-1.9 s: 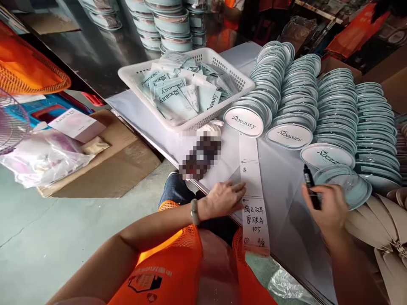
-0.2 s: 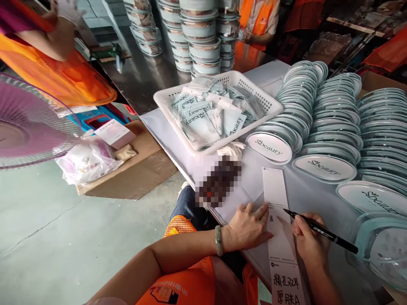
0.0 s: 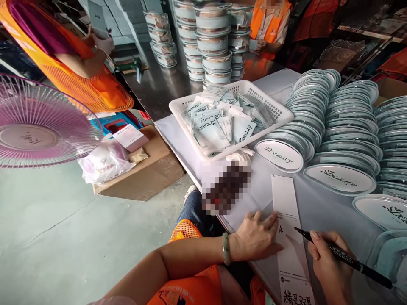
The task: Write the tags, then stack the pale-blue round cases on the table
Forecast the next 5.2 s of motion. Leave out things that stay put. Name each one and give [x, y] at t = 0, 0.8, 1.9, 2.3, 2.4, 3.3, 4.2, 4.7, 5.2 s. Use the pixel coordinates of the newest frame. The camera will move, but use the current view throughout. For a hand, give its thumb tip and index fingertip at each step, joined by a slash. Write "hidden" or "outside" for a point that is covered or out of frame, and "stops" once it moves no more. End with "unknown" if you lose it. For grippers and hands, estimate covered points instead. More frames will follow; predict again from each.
black marker pen: [343, 257] [340, 254] [322, 251] [321, 250] [321, 251] [323, 251] [328, 251] stops
right hand: [308, 228]/[318, 243] [306, 229]/[319, 246] [296, 226]/[303, 242] [295, 227]/[304, 243] [295, 227]/[305, 244] [297, 229]/[308, 247] [301, 226]/[308, 242] stops

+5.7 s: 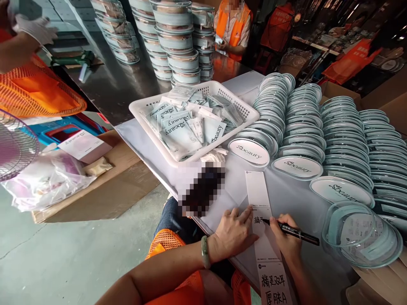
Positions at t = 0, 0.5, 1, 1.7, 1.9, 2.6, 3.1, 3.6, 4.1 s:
black marker pen: [292, 231] [296, 234] [294, 230] [295, 231] [300, 234] [299, 229] [299, 229] [306, 235] [291, 240]
right hand: [272, 215]/[280, 228] [276, 215]/[283, 229] [273, 214]/[281, 227] [275, 215]/[284, 229] [279, 214]/[287, 229] [278, 213]/[287, 227] [279, 214]/[286, 226] [284, 215]/[291, 228] [271, 226]/[278, 237]

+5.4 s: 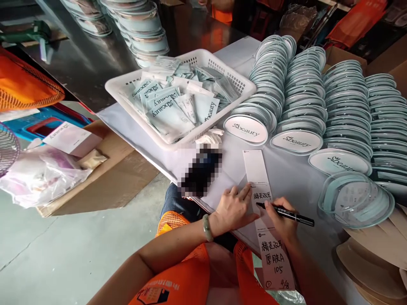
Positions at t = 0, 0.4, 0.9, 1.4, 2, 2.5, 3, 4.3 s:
black marker pen: [286, 213] [286, 213] [288, 213] [289, 213] [292, 217] [292, 212] [292, 213] [296, 215]
right hand: [265, 201]/[273, 210] [266, 202]/[275, 212] [268, 200]/[277, 211] [268, 201]/[277, 212] [271, 201]/[278, 213] [272, 200]/[281, 211] stops

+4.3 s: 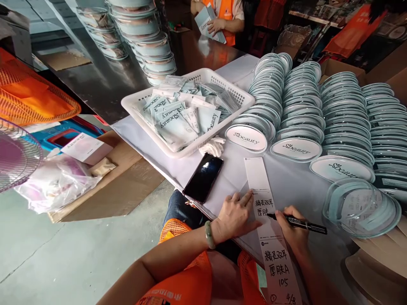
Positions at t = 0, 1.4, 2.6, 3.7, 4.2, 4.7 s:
black marker pen: [298, 222] [314, 226] [298, 231] [301, 232] [300, 246] [295, 249]
right hand: [276, 208]/[285, 220] [290, 209]/[297, 223] [275, 217]/[286, 229] [278, 217]/[288, 230] [275, 229]/[285, 242] [271, 231]/[280, 245]

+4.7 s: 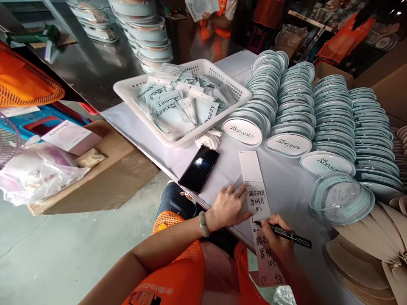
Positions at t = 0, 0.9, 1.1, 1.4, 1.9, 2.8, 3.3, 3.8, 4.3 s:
black marker pen: [284, 233] [301, 232] [300, 231] [290, 220] [300, 220] [298, 231] [296, 231] [298, 231] [296, 227]
right hand: [262, 219]/[271, 231] [279, 217]/[285, 228] [278, 216]/[285, 227] [269, 209]/[277, 219] [287, 205]/[287, 198] [280, 216]/[289, 230] [279, 216]/[287, 229] [281, 217]/[288, 229] [275, 216]/[283, 226]

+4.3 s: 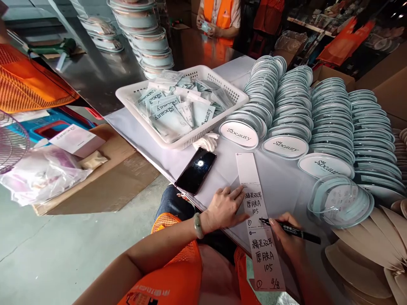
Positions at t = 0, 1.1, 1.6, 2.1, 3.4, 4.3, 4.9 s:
black marker pen: [291, 230] [290, 232] [291, 232] [302, 227] [274, 238] [268, 232] [305, 199]
white paper tag strip: [255, 212] [255, 212] [255, 212] [255, 212] [253, 216] [256, 222] [257, 242]
left hand: [249, 216]/[244, 193] [249, 216]/[244, 192] [249, 217]/[244, 193] [249, 217]/[244, 193] [241, 183]/[245, 182] [246, 195]/[243, 177] [246, 214]/[243, 192]
right hand: [270, 218]/[279, 229] [270, 217]/[277, 229] [270, 217]/[278, 230] [286, 212]/[289, 220] [256, 233]/[268, 218] [254, 231]/[261, 212] [300, 188]/[293, 184]

